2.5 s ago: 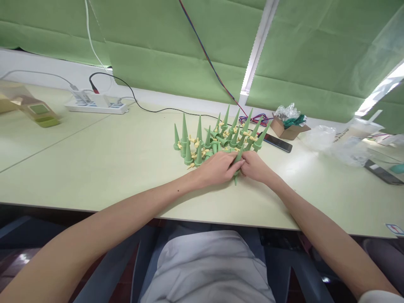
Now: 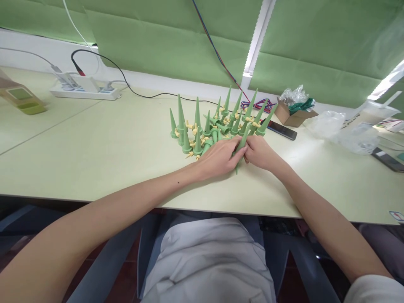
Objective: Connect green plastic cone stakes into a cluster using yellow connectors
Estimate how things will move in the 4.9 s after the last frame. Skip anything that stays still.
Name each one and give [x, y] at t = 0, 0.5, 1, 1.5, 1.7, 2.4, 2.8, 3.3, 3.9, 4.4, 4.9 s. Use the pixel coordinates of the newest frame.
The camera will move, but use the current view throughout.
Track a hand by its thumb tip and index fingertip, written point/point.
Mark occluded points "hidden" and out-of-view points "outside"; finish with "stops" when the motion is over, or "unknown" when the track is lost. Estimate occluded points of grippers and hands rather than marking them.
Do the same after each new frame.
green plastic cone stake: [243, 141] [243, 142] [245, 143] [241, 128] [243, 130] [243, 133] [248, 142] [248, 144] [244, 138] stops
left hand: [246, 148]/[238, 155] [247, 150]/[239, 156] [246, 151]/[242, 157] [244, 136]/[235, 145] [244, 137]/[235, 147] [242, 139]/[239, 134] [249, 131]/[240, 154] [251, 140]/[237, 153] [246, 150]/[235, 145] [236, 145]/[238, 138] [238, 134]/[234, 142]
right hand: [245, 149]/[246, 154] [245, 149]/[247, 156] [245, 152]/[246, 155] [240, 127]/[247, 146] [241, 128]/[247, 146] [247, 118]/[252, 141] [250, 122]/[251, 143] [249, 122]/[250, 145] [250, 121]/[255, 144] [245, 122]/[252, 145] [249, 122]/[250, 143]

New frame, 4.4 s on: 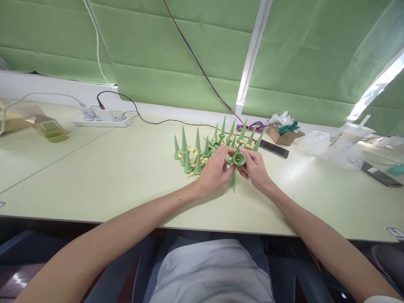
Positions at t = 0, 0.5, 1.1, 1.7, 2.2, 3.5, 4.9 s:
green plastic cone stake: [239, 159] [238, 159] [237, 161] [237, 163] [237, 167] [233, 160] [232, 168]
yellow plastic connector: hidden hidden hidden hidden [234, 154] [240, 159] [238, 164]
left hand: [233, 164]/[235, 159] [235, 155]/[231, 162] [237, 152]/[231, 165] [234, 156]/[232, 170] [234, 162]/[238, 174] [236, 156]/[235, 167] [232, 164]/[234, 175]
right hand: [239, 146]/[247, 164] [242, 146]/[245, 163] [239, 147]/[244, 166] [237, 149]/[243, 168] [231, 154]/[244, 169] [228, 158]/[243, 168] [227, 162]/[242, 171]

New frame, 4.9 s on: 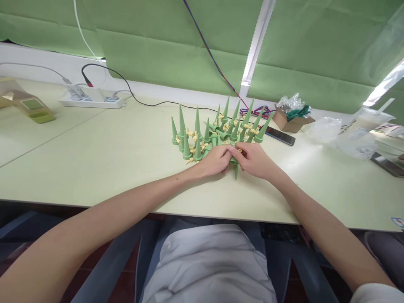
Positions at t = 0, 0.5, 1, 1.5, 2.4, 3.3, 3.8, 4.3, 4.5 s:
left hand: [234, 150]/[235, 162] [232, 155]/[232, 167] [233, 153]/[236, 163] [235, 149]/[235, 160] [232, 155]/[228, 167] [233, 156]/[228, 168] [234, 156]/[229, 167] stops
right hand: [228, 148]/[244, 158] [231, 151]/[242, 164] [230, 150]/[241, 162] [230, 148]/[242, 159] [231, 152]/[242, 165] stops

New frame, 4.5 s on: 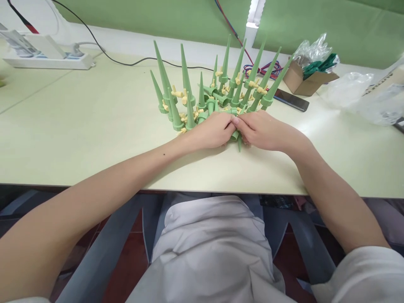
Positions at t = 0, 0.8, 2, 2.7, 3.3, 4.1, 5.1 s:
green plastic cone stake: [235, 131] [237, 96] [234, 93] [234, 96] [241, 100] [245, 106] [240, 105]
left hand: [234, 124]/[230, 139] [242, 100]/[230, 115] [241, 96]/[226, 110] [253, 101]/[231, 110] [249, 108]/[243, 110] [246, 91]/[236, 123] [247, 109]/[234, 109]
right hand: [230, 121]/[245, 137] [237, 95]/[247, 120] [240, 97]/[244, 122] [240, 90]/[247, 117] [243, 87]/[251, 119] [256, 82]/[255, 113] [249, 82]/[253, 118]

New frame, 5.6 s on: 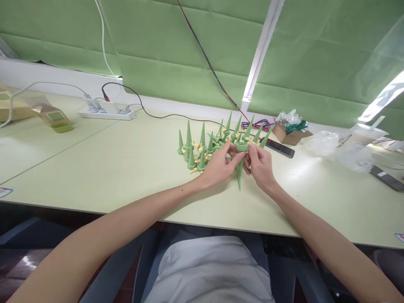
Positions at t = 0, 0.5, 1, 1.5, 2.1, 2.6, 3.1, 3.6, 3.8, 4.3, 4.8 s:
left hand: [247, 153]/[237, 157] [249, 152]/[235, 163] [250, 154]/[232, 159] [249, 155]/[239, 160] [250, 156]/[238, 160] [249, 157]/[235, 160] [248, 160]/[237, 161] stops

